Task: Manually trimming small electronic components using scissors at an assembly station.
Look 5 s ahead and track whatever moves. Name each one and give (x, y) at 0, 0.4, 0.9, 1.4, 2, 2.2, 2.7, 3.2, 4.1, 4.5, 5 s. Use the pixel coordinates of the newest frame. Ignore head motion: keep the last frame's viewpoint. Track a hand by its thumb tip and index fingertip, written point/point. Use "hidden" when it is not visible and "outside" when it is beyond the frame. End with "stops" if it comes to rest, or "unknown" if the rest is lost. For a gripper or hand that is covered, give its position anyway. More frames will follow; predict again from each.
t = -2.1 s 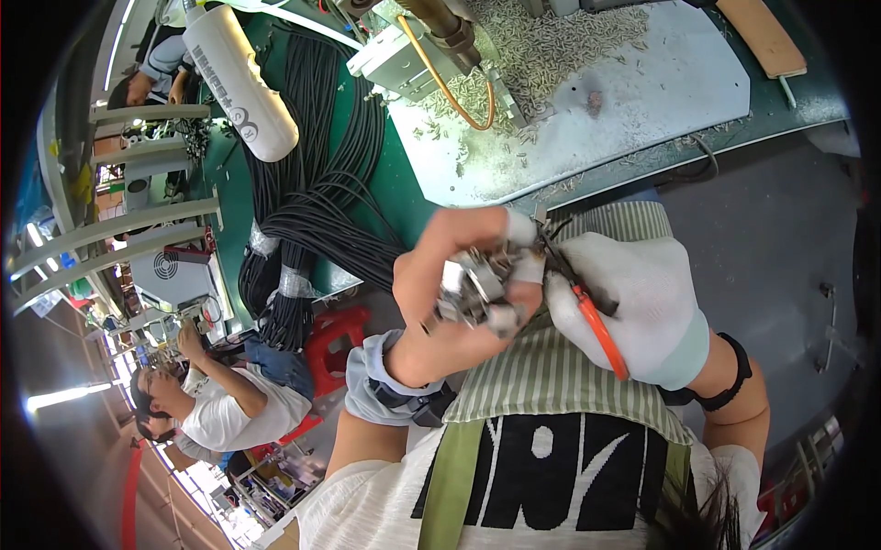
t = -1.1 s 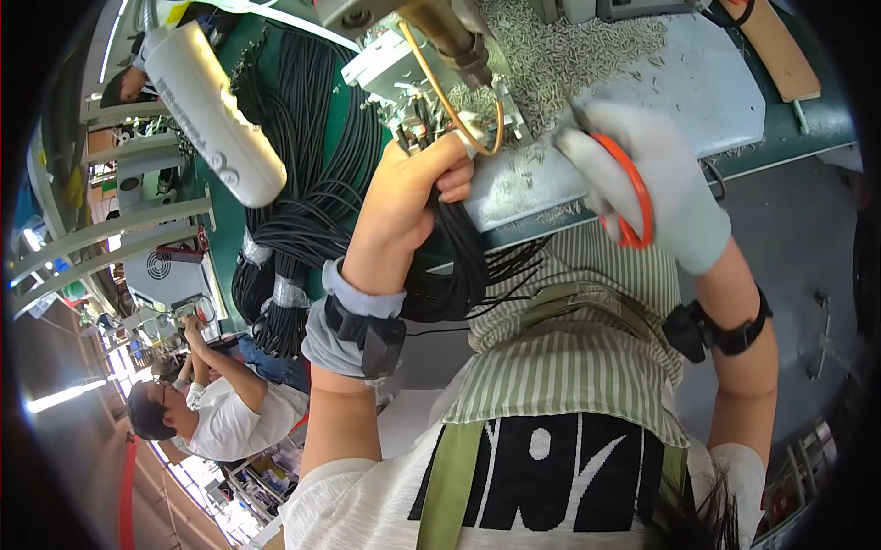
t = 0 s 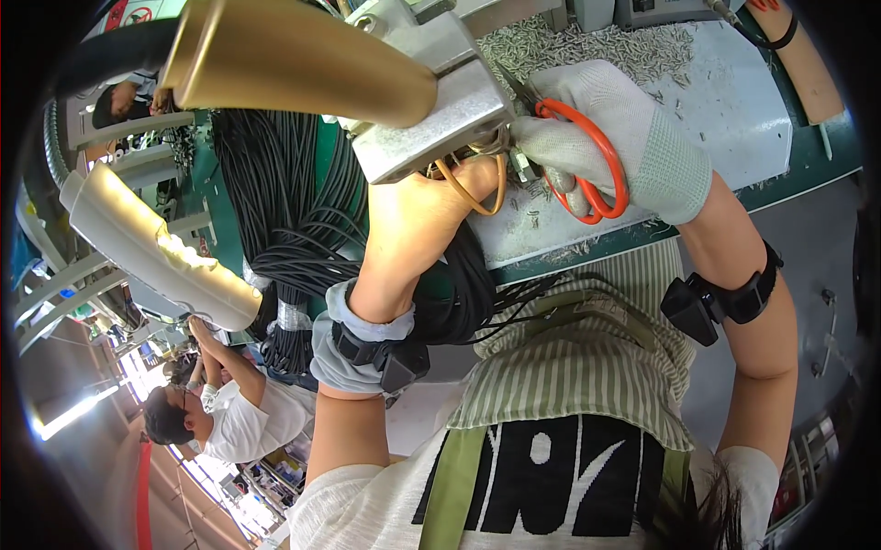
orange-handled scissors: (557, 121) (573, 138) (605, 291) (637, 309) (578, 339) (588, 345) (582, 339) (633, 236) (561, 115) (564, 115) (691, 234)
bundle of black cables with metal connectors: (452, 227) (443, 223) (486, 311) (485, 328) (466, 303) (475, 337) (484, 316) (440, 263) (461, 227) (462, 234) (400, 271)
left hand: (499, 166)/(485, 137) (474, 163)/(476, 157) (542, 333)/(540, 287) (536, 343)/(536, 307) (540, 306)/(523, 285) (538, 309)/(519, 287) (537, 312)/(515, 283) (464, 201)/(464, 189) (498, 164)/(485, 148) (492, 164)/(484, 154) (454, 265)/(444, 196)
right hand: (539, 171)/(529, 151) (567, 152)/(583, 167) (579, 290)/(592, 260) (597, 316)/(619, 312) (583, 312)/(590, 294) (571, 332)/(581, 316) (581, 307)/(588, 295) (597, 230)/(607, 242) (559, 171)/(524, 139) (547, 161)/(526, 125) (658, 225)/(667, 208)

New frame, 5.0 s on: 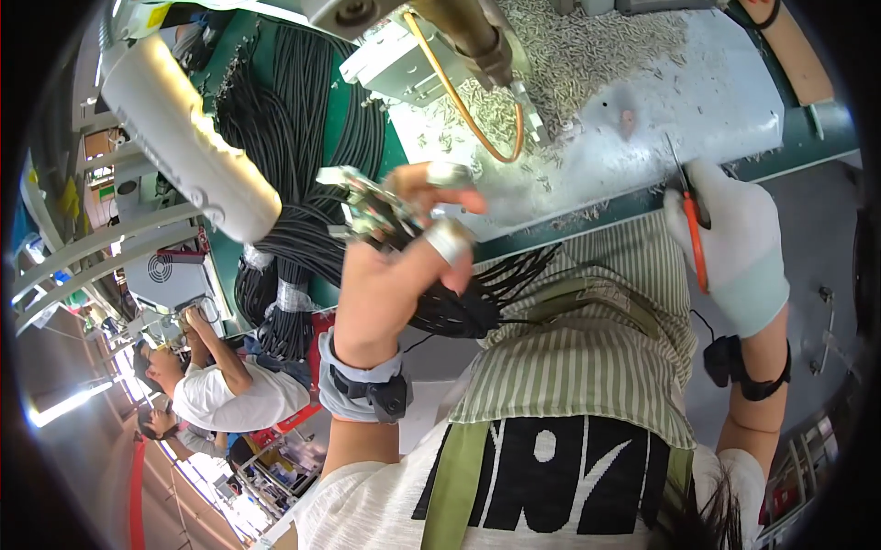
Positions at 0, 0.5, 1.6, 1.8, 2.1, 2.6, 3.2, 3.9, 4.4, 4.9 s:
orange-handled scissors: (690, 209) (631, 242) (591, 284) (599, 297) (604, 320) (604, 297) (567, 104) (560, 107) (559, 104) (641, 240)
bundle of black cables with metal connectors: (405, 245) (480, 290) (495, 260) (504, 273) (497, 307) (477, 242) (455, 206) (463, 227) (461, 218) (452, 265)
left hand: (459, 239)/(449, 173) (533, 314)/(535, 244) (550, 266)/(534, 232) (552, 272)/(536, 230) (558, 291)/(552, 257) (546, 253)/(532, 225) (478, 131)/(475, 131) (494, 149)/(483, 141) (488, 147)/(482, 147) (498, 270)/(511, 252)
right hand: (658, 200)/(665, 186) (589, 256)/(603, 279) (597, 256)/(596, 213) (588, 274)/(591, 242) (579, 308)/(579, 278) (580, 290)/(579, 278) (533, 113)/(564, 136) (535, 150)/(542, 132) (526, 119)/(544, 137) (614, 219)/(630, 219)

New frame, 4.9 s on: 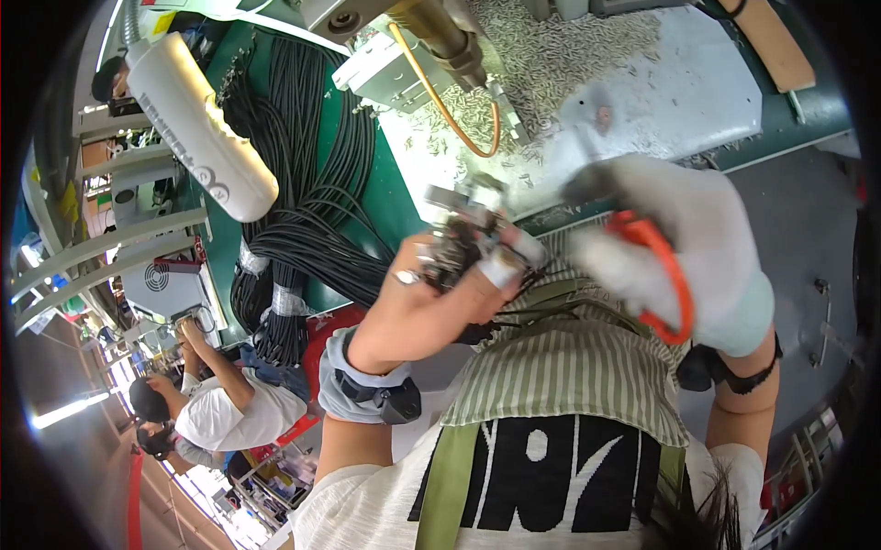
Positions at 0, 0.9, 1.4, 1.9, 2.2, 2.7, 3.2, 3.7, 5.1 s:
orange-handled scissors: (630, 231) (588, 299) (578, 302) (612, 248) (580, 122) (544, 101) (546, 98) (650, 166) (602, 277)
bundle of black cables with metal connectors: (449, 258) (488, 289) (491, 273) (440, 232) (449, 208) (454, 219) (456, 218) (393, 235) (490, 242)
left hand: (493, 263)/(505, 245) (535, 256)/(523, 235) (534, 270)/(507, 253) (485, 213)/(477, 201) (473, 132)/(469, 130) (487, 142)/(477, 131) (485, 141)/(473, 122) (406, 174)/(413, 163) (550, 243)/(537, 208)
right hand: (603, 211)/(619, 212) (580, 280)/(580, 250) (589, 275)/(584, 242) (578, 232)/(577, 231) (549, 124)/(573, 145) (508, 110)/(531, 132) (509, 118)/(538, 131) (621, 164)/(636, 159) (593, 255)/(605, 236)

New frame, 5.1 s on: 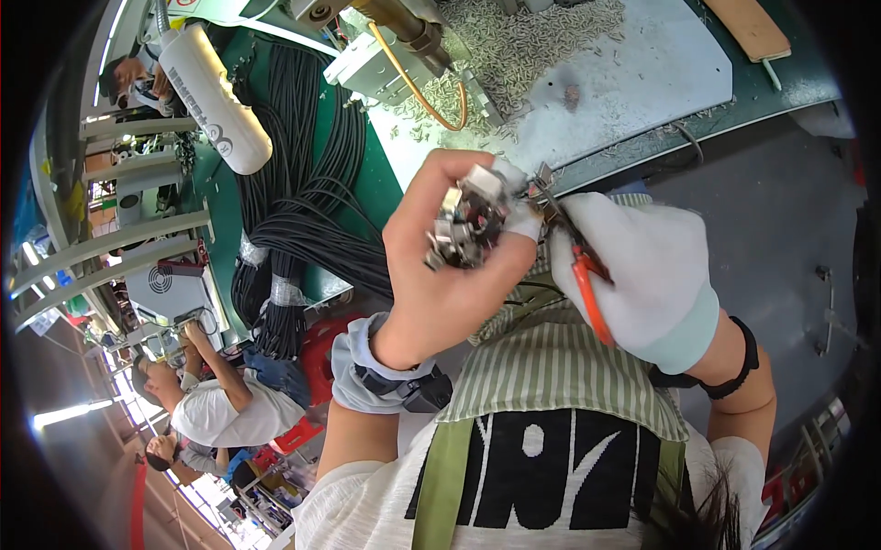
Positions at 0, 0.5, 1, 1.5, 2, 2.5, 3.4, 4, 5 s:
orange-handled scissors: (578, 261) (552, 262) (528, 276) (601, 164) (517, 99) (523, 97) (641, 173) (563, 207) (553, 285)
bundle of black cables with metal connectors: (465, 227) (450, 228) (432, 240) (427, 207) (432, 204) (434, 206) (388, 224) (451, 236) (462, 268)
left hand: (523, 227)/(508, 194) (499, 233)/(481, 204) (465, 203)/(453, 205) (447, 131)/(436, 140) (466, 134)/(459, 127) (471, 136)/(464, 120) (396, 169)/(407, 154) (490, 264)/(489, 206) (506, 249)/(494, 222)
right hand: (568, 241)/(579, 221) (539, 240)/(553, 222) (527, 256)/(522, 239) (566, 161)/(589, 177) (481, 117)/(512, 121) (494, 124)/(508, 128) (605, 161)/(610, 157) (524, 205)/(541, 228) (529, 274)/(534, 256)

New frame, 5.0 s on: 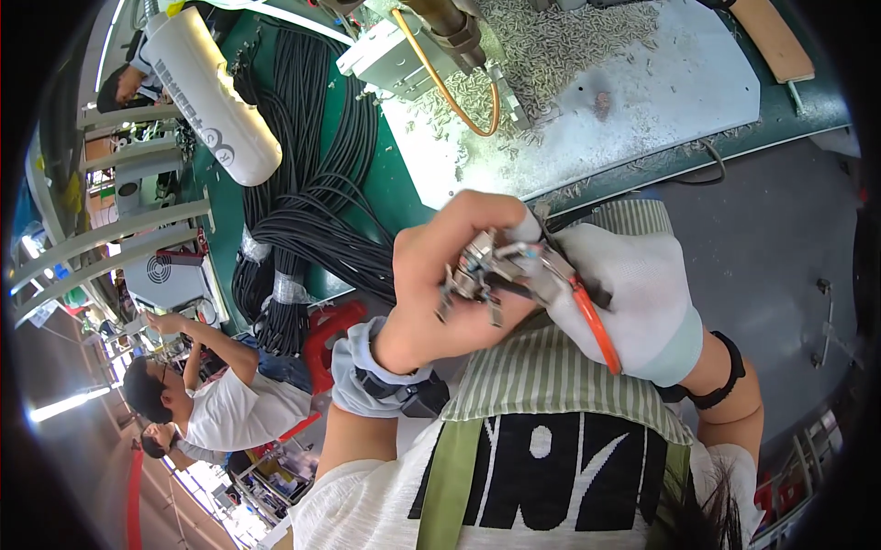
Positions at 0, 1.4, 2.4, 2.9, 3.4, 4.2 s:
orange-handled scissors: (578, 291) (540, 93) (549, 96) (549, 94) (552, 89) (620, 225)
bundle of black cables with metal connectors: (485, 272) (452, 203) (459, 209) (460, 213) (464, 204) (492, 258)
left hand: (531, 253)/(522, 225) (483, 129)/(476, 134) (486, 137)/(478, 135) (489, 130)/(481, 129) (495, 121)/(490, 134) (540, 272)/(543, 235)
right hand: (553, 279)/(559, 260) (506, 105)/(528, 121) (543, 152)/(518, 109) (524, 126)/(541, 127) (521, 107)/(548, 125) (600, 225)/(599, 199)

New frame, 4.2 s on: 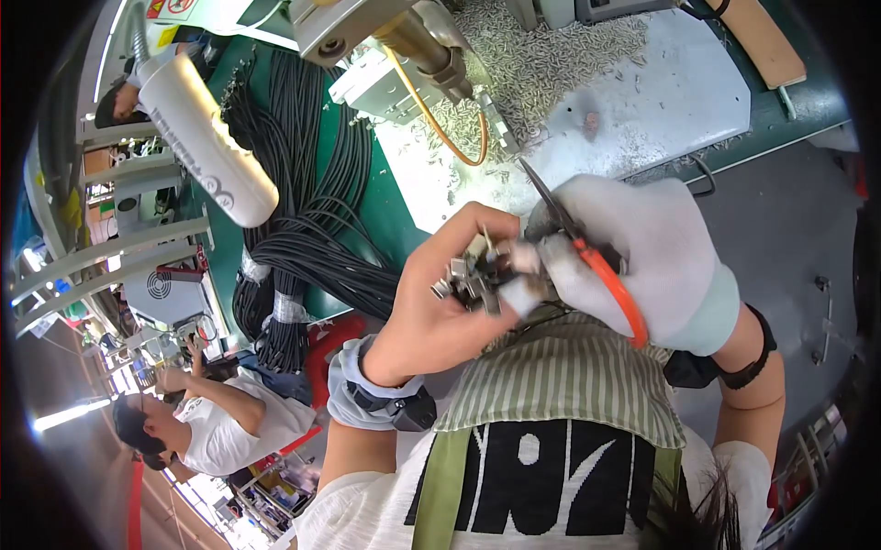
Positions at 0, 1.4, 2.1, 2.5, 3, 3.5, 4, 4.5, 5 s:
orange-handled scissors: (584, 249) (574, 305) (587, 312) (586, 310) (582, 278) (527, 124) (521, 124) (522, 126) (674, 194)
bundle of black cables with metal connectors: (471, 280) (473, 311) (478, 310) (473, 289) (441, 254) (439, 228) (439, 235) (441, 241) (402, 260)
left hand: (515, 292)/(518, 258) (506, 300)/(506, 243) (530, 299)/(514, 240) (531, 282)/(513, 242) (490, 234)/(483, 220) (461, 158)/(453, 153) (460, 164)/(451, 167) (468, 169)/(455, 157) (415, 212)/(428, 198)
right hand: (564, 250)/(565, 225) (570, 288)/(573, 269) (566, 301)/(577, 295) (567, 298)/(572, 285) (547, 275)/(567, 273) (493, 141)/(523, 157) (486, 154)/(513, 156) (489, 144)/(514, 157) (650, 174)/(658, 170)

